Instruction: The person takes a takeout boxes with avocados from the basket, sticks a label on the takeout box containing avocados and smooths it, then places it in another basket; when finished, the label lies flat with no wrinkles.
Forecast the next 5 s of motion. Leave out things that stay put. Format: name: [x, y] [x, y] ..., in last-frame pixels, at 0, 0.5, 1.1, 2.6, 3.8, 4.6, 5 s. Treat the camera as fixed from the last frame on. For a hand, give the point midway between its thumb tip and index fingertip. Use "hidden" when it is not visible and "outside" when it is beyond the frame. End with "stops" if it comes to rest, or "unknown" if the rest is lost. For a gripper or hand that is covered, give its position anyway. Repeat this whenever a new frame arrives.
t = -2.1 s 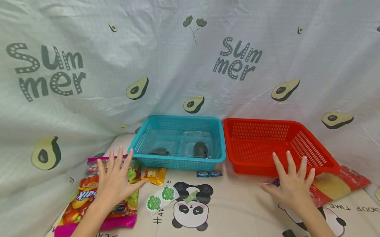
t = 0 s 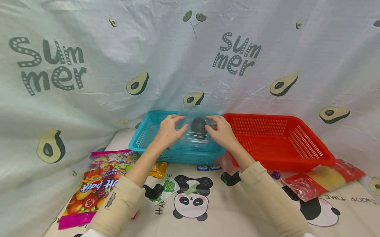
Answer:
clear takeout box with avocado: [195, 128] [213, 162] [217, 190] [213, 187] stops
round green label sticker: [169, 186] [169, 186] [169, 186] [166, 185] [199, 180] [207, 178] [208, 181]
round green label sticker: [155, 195] [155, 195] [155, 195] [156, 200] hidden [189, 179] [187, 179]
white label backing paper: [166, 190] [166, 190] [166, 190] [161, 192] [196, 178] stops
left hand: [184, 122] [194, 168] [198, 198] [166, 182] [195, 179] [181, 177] [177, 177]
right hand: [203, 122] [227, 162] [227, 188] [232, 186] [201, 178] [212, 180] [214, 180]

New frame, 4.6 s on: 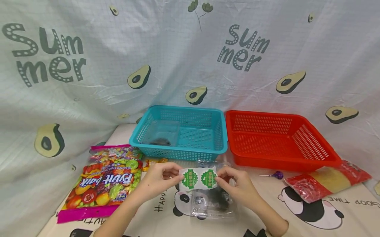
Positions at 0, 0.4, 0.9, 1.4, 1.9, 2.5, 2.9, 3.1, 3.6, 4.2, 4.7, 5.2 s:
clear takeout box with avocado: [214, 197] [214, 197] [214, 197] [214, 197] [214, 197] [214, 197] [214, 197] [214, 197] [214, 197] [214, 197] [216, 190] [222, 192]
round green label sticker: [208, 178] [210, 181] [224, 174] [221, 174] [217, 176] [214, 181] [215, 182] [215, 182] [215, 182] [215, 182] [215, 182] [220, 184]
round green label sticker: [190, 179] [188, 179] [155, 182] [160, 182] stops
white label backing paper: [198, 179] [197, 180] [161, 181] [168, 182] stops
left hand: [181, 176] [177, 175] [148, 177] [154, 173] [203, 173] [207, 178] [208, 177] [208, 177] [212, 186] [208, 196] [197, 199] [202, 207]
right hand: [214, 180] [215, 180] [229, 175] [225, 175] [222, 178] [218, 181] [218, 180] [218, 181] [217, 184] [219, 191] [226, 198] [230, 206]

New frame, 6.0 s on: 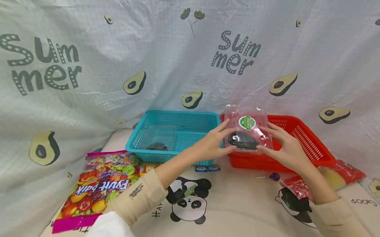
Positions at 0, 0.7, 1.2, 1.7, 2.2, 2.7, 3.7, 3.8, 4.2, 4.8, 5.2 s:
clear takeout box with avocado: [246, 130] [247, 141] [245, 141] [242, 142] [247, 143] stops
clear takeout box with avocado: [159, 138] [159, 138] [159, 138] [159, 138] [160, 139] [162, 137] [172, 125] [176, 126] [197, 163] [207, 193] [207, 188]
round green label sticker: [247, 122] [249, 137] [247, 141] stops
left hand: [234, 139] [242, 147] [240, 151] [212, 141] [151, 136] [153, 138] [160, 130] [162, 135] [180, 177] [189, 211] [189, 206]
right hand: [257, 138] [254, 141] [252, 145] [237, 137] [184, 143] [166, 142] [182, 126] [188, 129] [216, 172] [226, 200] [225, 197]

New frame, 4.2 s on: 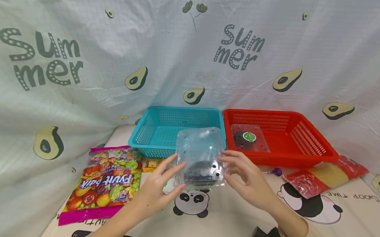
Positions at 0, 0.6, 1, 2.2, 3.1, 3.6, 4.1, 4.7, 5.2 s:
clear takeout box with avocado: [201, 159] [210, 189] [209, 184] stops
round green label sticker: [161, 183] [161, 183] [161, 183] [162, 186] [174, 180] [200, 183] [203, 184] [202, 186] [207, 179]
white label backing paper: [169, 186] [169, 186] [169, 186] [172, 184] [183, 175] [201, 177] [202, 177] [202, 178] [168, 173]
left hand: [183, 173] [191, 206] [192, 201] [164, 183] [177, 171] [200, 181] [200, 180] [187, 176] [150, 170]
right hand: [218, 168] [228, 195] [227, 193] [228, 193] [222, 185] [207, 180] [208, 183] [208, 184] [213, 178]

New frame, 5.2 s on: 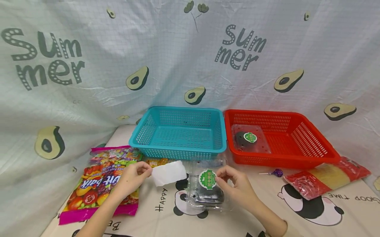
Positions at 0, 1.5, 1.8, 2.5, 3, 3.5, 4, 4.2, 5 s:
clear takeout box with avocado: [208, 186] [208, 186] [208, 186] [208, 186] [208, 186] [208, 186] [208, 185] [208, 185] [235, 171]
round green label sticker: [208, 179] [209, 173] [208, 176] [209, 175] [210, 175] [209, 176] [209, 176] [210, 176] [234, 161]
white label backing paper: [169, 173] [162, 182] stops
left hand: [151, 170] [200, 171] [200, 172] [202, 172] [206, 182] [202, 188] [190, 191] [192, 194] [215, 186]
right hand: [213, 179] [213, 172] [212, 173] [212, 173] [209, 181] [213, 186] [223, 189] [222, 191] [253, 178]

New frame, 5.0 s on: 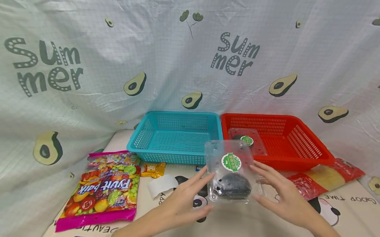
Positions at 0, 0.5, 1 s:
clear takeout box with avocado: [232, 171] [271, 141] [283, 132]
round green label sticker: [231, 162] [272, 132] [284, 125]
left hand: [212, 187] [254, 152] [270, 142]
right hand: [249, 179] [289, 145] [296, 133]

